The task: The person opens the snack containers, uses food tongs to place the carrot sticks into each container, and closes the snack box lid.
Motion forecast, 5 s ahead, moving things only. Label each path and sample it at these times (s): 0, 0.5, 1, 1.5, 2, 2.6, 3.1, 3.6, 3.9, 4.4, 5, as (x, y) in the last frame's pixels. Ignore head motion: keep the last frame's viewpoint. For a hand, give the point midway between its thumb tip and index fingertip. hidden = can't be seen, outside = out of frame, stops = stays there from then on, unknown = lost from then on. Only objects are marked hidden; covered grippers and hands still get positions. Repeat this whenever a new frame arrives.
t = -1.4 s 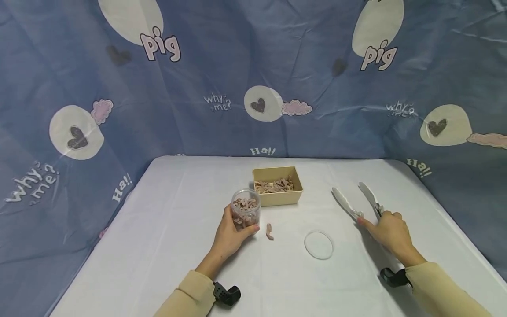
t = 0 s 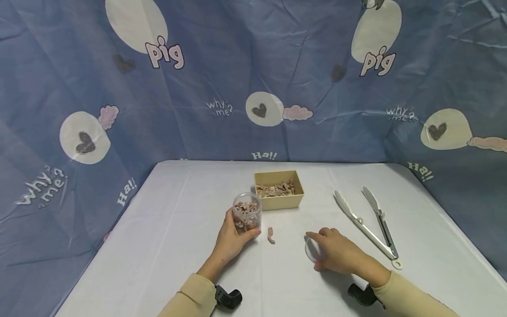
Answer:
clear round plastic lid: (315, 249) (288, 202) (248, 197) (248, 201) (247, 203) stops
right hand: (305, 251) (277, 202) (250, 206) (241, 207) (241, 210) (244, 203) (249, 202) (248, 203) (249, 204) (249, 207) (248, 216)

